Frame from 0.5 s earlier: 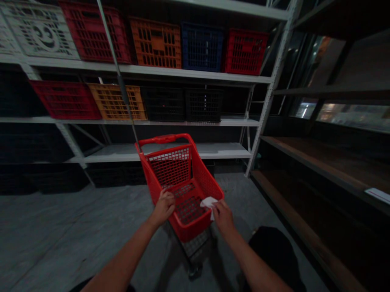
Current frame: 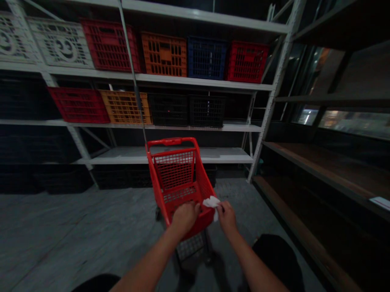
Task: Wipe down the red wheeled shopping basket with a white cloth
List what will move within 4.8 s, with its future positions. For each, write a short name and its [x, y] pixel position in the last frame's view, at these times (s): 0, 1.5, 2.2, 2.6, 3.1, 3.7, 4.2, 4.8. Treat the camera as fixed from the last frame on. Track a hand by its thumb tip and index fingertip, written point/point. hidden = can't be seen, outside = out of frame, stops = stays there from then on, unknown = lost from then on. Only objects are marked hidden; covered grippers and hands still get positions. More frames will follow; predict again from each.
red wheeled shopping basket: [181, 187] [177, 191] [180, 192] [181, 191] [177, 191] [177, 195] [183, 194] [189, 192]
white cloth: [212, 204] [198, 215] [189, 216] [188, 219] [190, 201] [195, 190] [185, 199] [181, 202]
left hand: [195, 206]/[192, 209] [189, 223]/[180, 230] [175, 224]/[167, 232] [181, 219]/[177, 225] [186, 227]/[179, 228] [164, 237]/[155, 243] [170, 222]/[163, 226] [171, 219]/[164, 225]
right hand: [220, 206]/[217, 206] [204, 213]/[201, 213] [196, 216]/[190, 217] [193, 220]/[186, 218] [195, 204]/[188, 201] [201, 195]/[194, 189] [189, 209]/[181, 203] [185, 213]/[176, 208]

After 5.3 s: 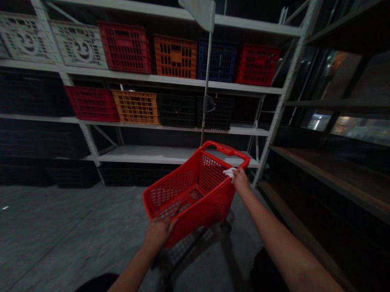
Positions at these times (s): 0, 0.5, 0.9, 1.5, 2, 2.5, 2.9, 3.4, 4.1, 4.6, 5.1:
red wheeled shopping basket: [195, 195] [195, 194] [197, 193] [192, 195] [183, 196] [182, 195] [180, 196] [178, 197] [175, 197] stops
white cloth: [230, 173] [207, 190] [169, 213] [225, 174] [204, 184] [233, 180] [239, 175] [228, 178] [231, 182] [221, 172] [213, 186]
left hand: [176, 220]/[169, 224] [176, 219]/[169, 224] [171, 225]/[168, 225] [167, 224]/[157, 225] [192, 198]/[186, 196] [204, 193]/[193, 190] [203, 194]/[193, 192] [201, 195]/[191, 195] [195, 200]/[185, 200] [191, 201]/[182, 202] [193, 199]/[183, 197]
right hand: [235, 174]/[230, 172] [212, 194]/[208, 192] [172, 222]/[167, 225] [230, 176]/[226, 175] [210, 189]/[204, 188] [234, 186]/[231, 183] [242, 180]/[239, 177] [232, 177]/[229, 179] [231, 182]/[227, 187] [222, 174]/[223, 174] [220, 191]/[215, 190]

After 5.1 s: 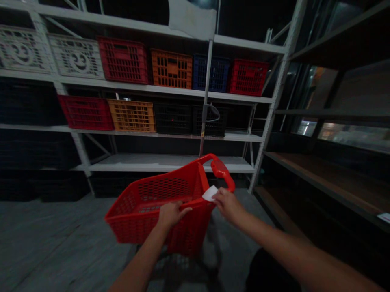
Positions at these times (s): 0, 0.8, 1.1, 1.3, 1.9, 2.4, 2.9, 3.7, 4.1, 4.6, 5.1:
red wheeled shopping basket: [171, 206] [173, 205] [173, 205] [172, 204] [170, 201] [171, 198] [171, 194] stops
white cloth: [210, 194] [226, 196] [215, 197] [223, 191] [208, 186] [196, 188] [189, 183] [183, 189] [188, 177] stops
left hand: [190, 208]/[181, 207] [192, 197]/[192, 195] [201, 192]/[203, 196] [200, 193]/[200, 197] [180, 195]/[179, 203] [197, 196]/[191, 196] [196, 198]/[185, 200] [187, 198]/[178, 201] [184, 199]/[174, 203] [182, 200]/[172, 203] [180, 200]/[170, 202]
right hand: [218, 198]/[212, 198] [226, 204]/[223, 200] [216, 205]/[213, 200] [228, 192]/[226, 189] [212, 193]/[208, 189] [202, 191]/[196, 190] [197, 181]/[191, 183] [187, 186]/[182, 192] [193, 175]/[190, 178] [191, 175]/[189, 178] [194, 174]/[192, 177]

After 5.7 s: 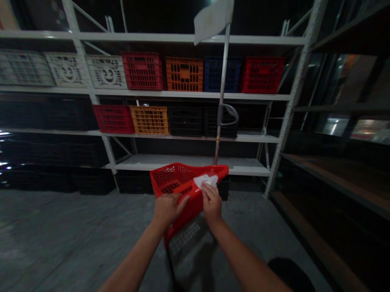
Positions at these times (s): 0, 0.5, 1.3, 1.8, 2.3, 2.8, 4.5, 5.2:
white cloth: [205, 181] [217, 182] [215, 178] [210, 179] [192, 183] [178, 188] hidden [219, 185]
left hand: [187, 197]/[180, 200] [182, 198]/[180, 202] [183, 198]/[175, 199] [187, 197]/[173, 197] [186, 200]/[172, 200] [186, 198]/[174, 197] [181, 198]/[170, 192] [180, 202]/[170, 193]
right hand: [206, 192]/[200, 186] [217, 188]/[214, 185] [216, 173]/[214, 174] [208, 177]/[207, 178] [191, 181]/[189, 184] [179, 187]/[179, 186] unknown

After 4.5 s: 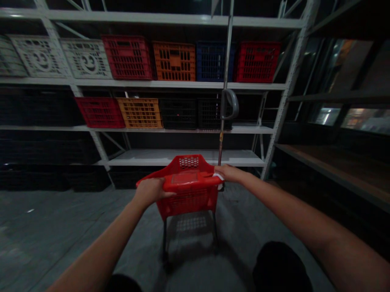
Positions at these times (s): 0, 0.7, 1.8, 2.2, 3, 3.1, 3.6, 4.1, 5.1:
red wheeled shopping basket: [186, 187] [185, 187] [187, 187] [185, 187] [183, 188] [183, 188] [193, 188] stops
white cloth: hidden [212, 177] [220, 172] [221, 176] [220, 180] [218, 185] [203, 192] [202, 193] [197, 189]
left hand: [174, 192]/[163, 186] [173, 195]/[162, 187] [171, 194]/[165, 184] [191, 190]/[193, 182] [211, 186]/[205, 190] [208, 187]/[203, 189] [195, 185]/[196, 177] [191, 184]/[194, 179] [190, 187]/[183, 194]

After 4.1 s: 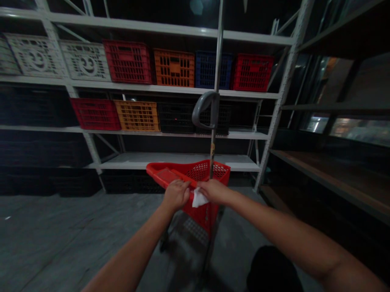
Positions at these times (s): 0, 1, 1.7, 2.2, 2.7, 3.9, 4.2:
red wheeled shopping basket: [194, 193] [192, 193] [195, 195] [198, 195] [202, 200] stops
white cloth: [199, 198] [194, 194] [186, 193] [195, 191] [208, 197] [172, 187] [172, 182]
left hand: [188, 189]/[191, 184] [187, 192]/[180, 199] [174, 195]/[167, 200] [167, 195]/[164, 199] [164, 193]/[158, 199] stops
right hand: [201, 192]/[199, 193] [198, 196]/[196, 198] [189, 193]/[186, 191] [199, 196]/[195, 193] [211, 199]/[203, 195] [173, 192]/[171, 191] [174, 184]/[173, 185]

